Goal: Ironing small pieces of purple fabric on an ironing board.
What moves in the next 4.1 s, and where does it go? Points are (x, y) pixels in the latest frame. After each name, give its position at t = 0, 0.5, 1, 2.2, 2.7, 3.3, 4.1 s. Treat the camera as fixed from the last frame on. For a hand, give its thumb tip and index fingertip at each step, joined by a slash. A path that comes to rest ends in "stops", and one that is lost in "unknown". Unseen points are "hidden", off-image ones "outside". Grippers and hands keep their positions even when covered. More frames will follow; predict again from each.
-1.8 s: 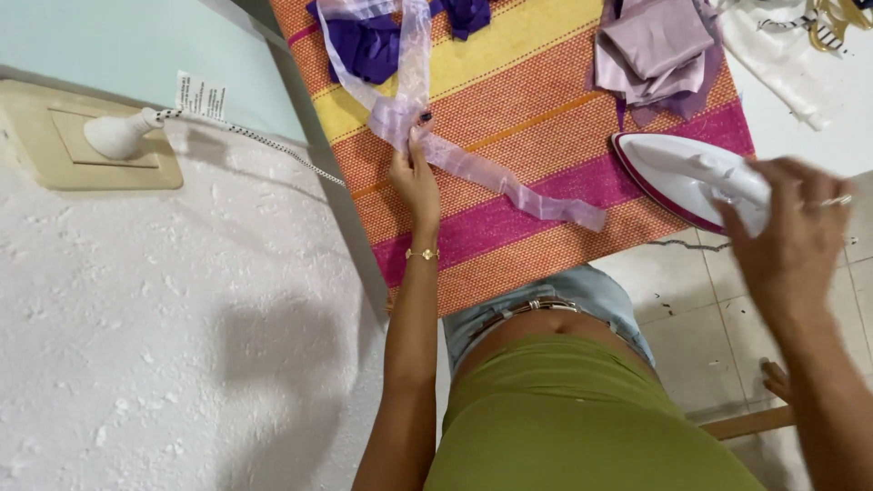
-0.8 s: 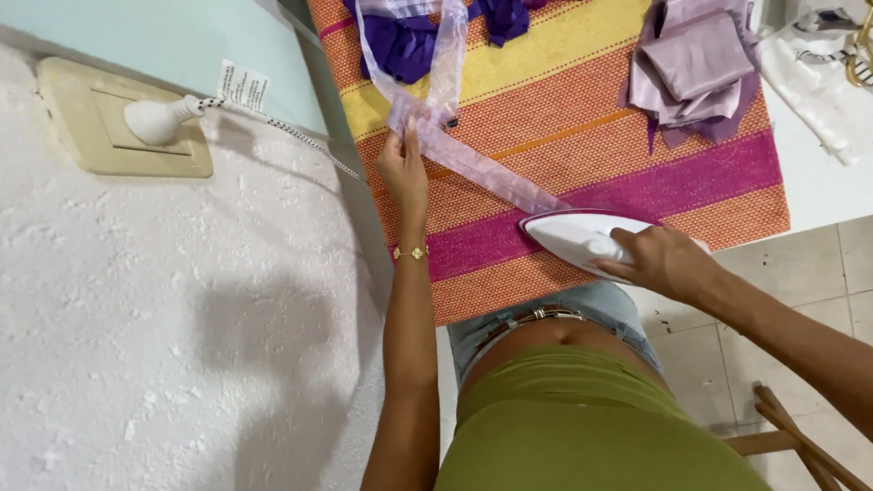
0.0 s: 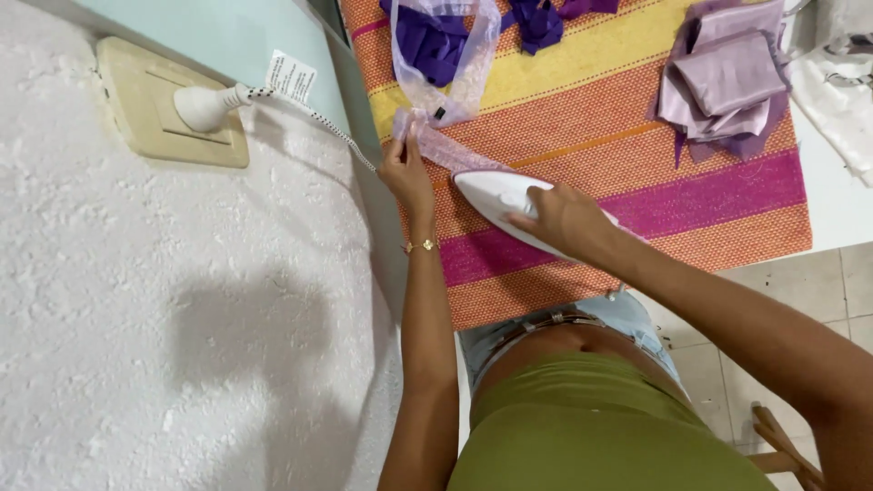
white and magenta iron: (518, 209) (615, 233) (510, 187) outside (694, 277) (569, 211) (520, 180)
long sheer lilac ribbon: (461, 158) (505, 182) (426, 137) (539, 203) (568, 219) (485, 187) (452, 172)
left hand: (414, 126)/(409, 118) (406, 131)/(401, 117) (371, 105)/(362, 93) (679, 244)/(696, 244) (475, 222)/(456, 217) (435, 169)/(430, 170) (396, 183)/(395, 176)
right hand: (512, 213)/(537, 205) (614, 245)/(637, 238) (493, 203)/(522, 195) (868, 285)/outside (692, 291)/(714, 282) (559, 234)/(584, 220) (509, 193)/(539, 187)

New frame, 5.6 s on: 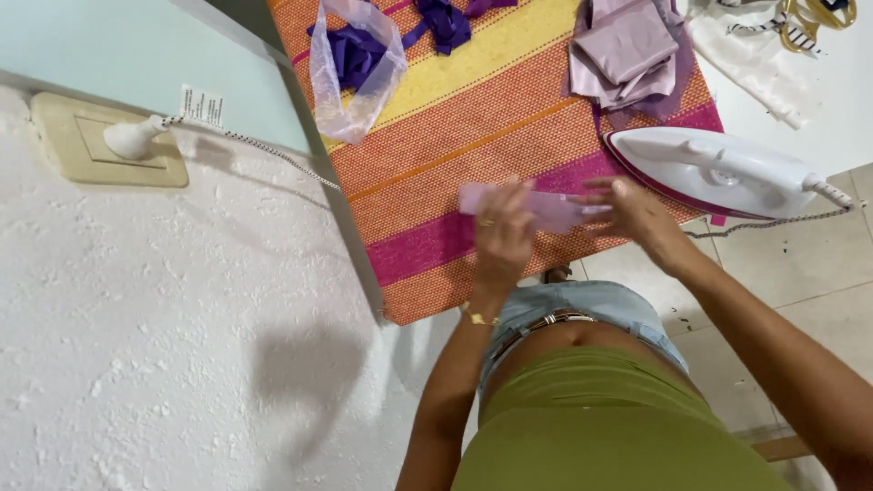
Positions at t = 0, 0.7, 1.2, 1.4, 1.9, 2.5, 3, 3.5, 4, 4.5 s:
long sheer lilac ribbon: (546, 209) (590, 213) (536, 218) (600, 223) (498, 229) (488, 215) (479, 208) (479, 211) (485, 223) (489, 232)
left hand: (532, 207)/(525, 207) (563, 220)/(564, 211) (477, 234)/(476, 229) (487, 238)/(488, 226) (416, 176)/(412, 169) (446, 209)/(456, 188) (468, 194)/(458, 184) (454, 185)/(455, 191) (453, 200)/(455, 202) (472, 222)/(484, 227)
right hand: (607, 192)/(586, 183) (612, 228)/(615, 201) (552, 236)/(549, 213) (493, 249)/(490, 230) (491, 223)/(477, 210) (483, 211)/(472, 201) (479, 221)/(477, 214) (478, 231)/(475, 227) (488, 234)/(484, 237) (498, 225)/(474, 222)

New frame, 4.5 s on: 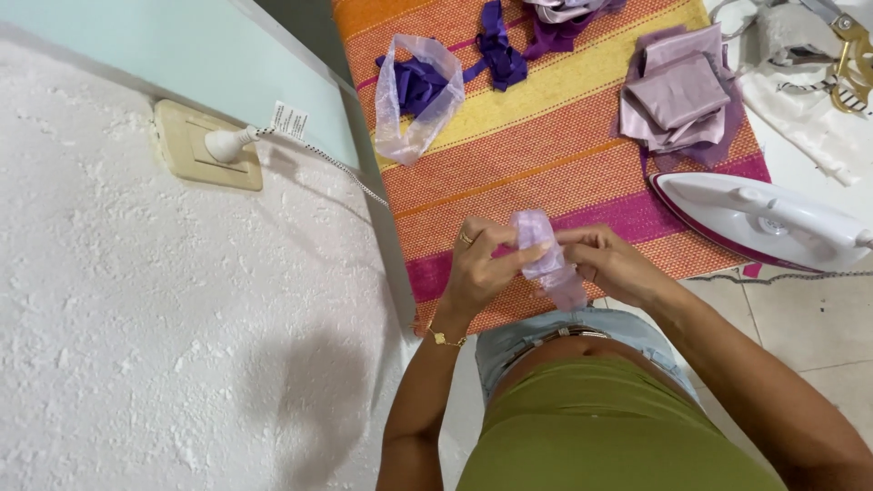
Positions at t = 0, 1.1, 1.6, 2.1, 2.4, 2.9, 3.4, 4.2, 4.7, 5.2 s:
long sheer lilac ribbon: (543, 254) (539, 238) (541, 243) (535, 246) (539, 246) (539, 261) (543, 275) (541, 240) (567, 247) (565, 260)
left hand: (529, 243)/(540, 248) (543, 244)/(523, 245) (545, 245)/(524, 230) (540, 241)/(517, 237) (539, 248)/(521, 245) (541, 260)/(528, 251) (541, 274)/(539, 264) (547, 247)/(541, 244) (521, 252)/(517, 237) (531, 271)/(531, 254)
right hand: (552, 248)/(527, 243) (544, 239)/(550, 234) (547, 239)/(543, 230) (552, 249)/(541, 239) (551, 248)/(538, 240) (549, 263)/(553, 230) (550, 279)/(552, 244) (557, 266)/(558, 244) (639, 271)/(621, 225) (750, 253)/(782, 211)

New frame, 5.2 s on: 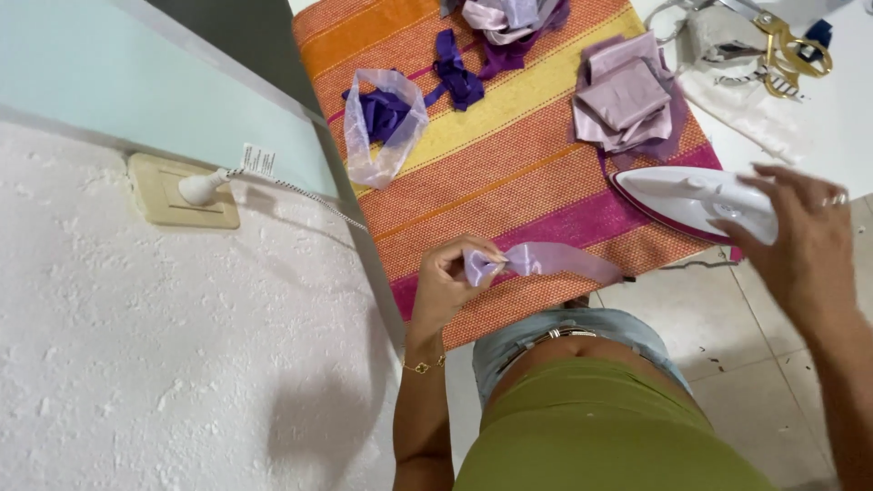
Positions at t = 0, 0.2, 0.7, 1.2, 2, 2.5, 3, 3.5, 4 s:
white and magenta iron: (707, 203) (695, 206) (681, 186) (711, 194) (717, 196) stops
long sheer lilac ribbon: (532, 259) (527, 265) (521, 256) (528, 252) (548, 268) (509, 270) (506, 244) (508, 253) (511, 263)
left hand: (501, 273)/(499, 257) (493, 275)/(492, 265) (482, 267)/(480, 256) (498, 262)/(494, 249) (536, 286)/(530, 274) (513, 283)/(508, 279) (513, 261)/(489, 236) (514, 258)/(507, 247) (514, 266)/(508, 258)
right hand: (708, 235)/(729, 192) (710, 220)/(730, 187) (726, 212)/(724, 178) (718, 234)/(745, 207) (562, 286)/(568, 239) (526, 274)/(521, 261) (522, 257)/(525, 248) (522, 260)/(524, 251) (525, 264)/(522, 256)

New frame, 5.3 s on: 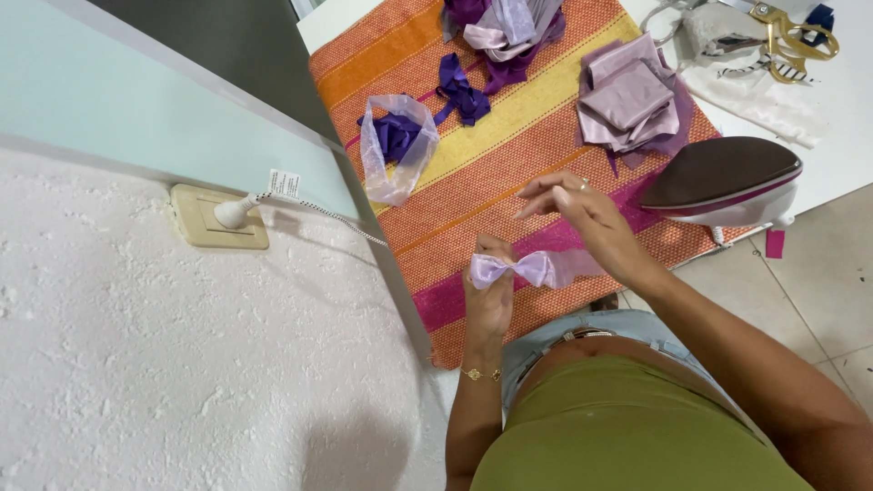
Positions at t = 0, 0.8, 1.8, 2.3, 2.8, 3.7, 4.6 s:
long sheer lilac ribbon: (529, 269) (486, 249) (513, 264) (533, 276) (495, 266) (595, 162) (570, 161)
left hand: (521, 262)/(514, 263) (447, 248)/(444, 239) (438, 245)/(434, 238) (456, 285)/(458, 273) (462, 259)/(457, 232) (531, 232)/(548, 227) (583, 109)/(569, 112)
right hand: (556, 201)/(525, 216) (532, 268)/(526, 257) (613, 290)/(613, 289) (635, 273)/(641, 269) (502, 284)/(498, 271) (643, 97)/(660, 85) (579, 61)/(562, 58)

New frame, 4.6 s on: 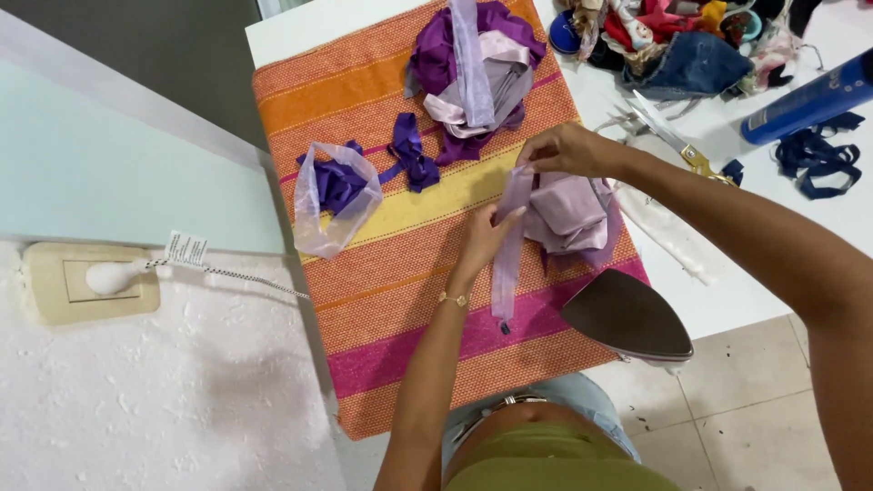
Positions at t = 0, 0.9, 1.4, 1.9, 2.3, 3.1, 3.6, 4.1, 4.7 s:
white and magenta iron: (630, 319) (630, 319) (630, 319) (630, 319) (630, 319) (630, 319) (587, 311) (425, 356) (471, 310)
long sheer lilac ribbon: (509, 243) (525, 214) (558, 233) stops
looped sheer lilac ribbon: (334, 202) (334, 202) (334, 202) (332, 180) (399, 303) (440, 331) (437, 329) (414, 349) (427, 338)
left hand: (525, 218)/(514, 211) (522, 217)/(521, 204) (490, 232)/(524, 211) (348, 213)/(339, 205) (368, 352)/(376, 345) (400, 367)/(389, 364) (399, 366)/(388, 365) (395, 369)/(388, 365) (399, 371)/(379, 356)
right hand: (529, 174)/(514, 166) (583, 201)/(572, 190) unknown

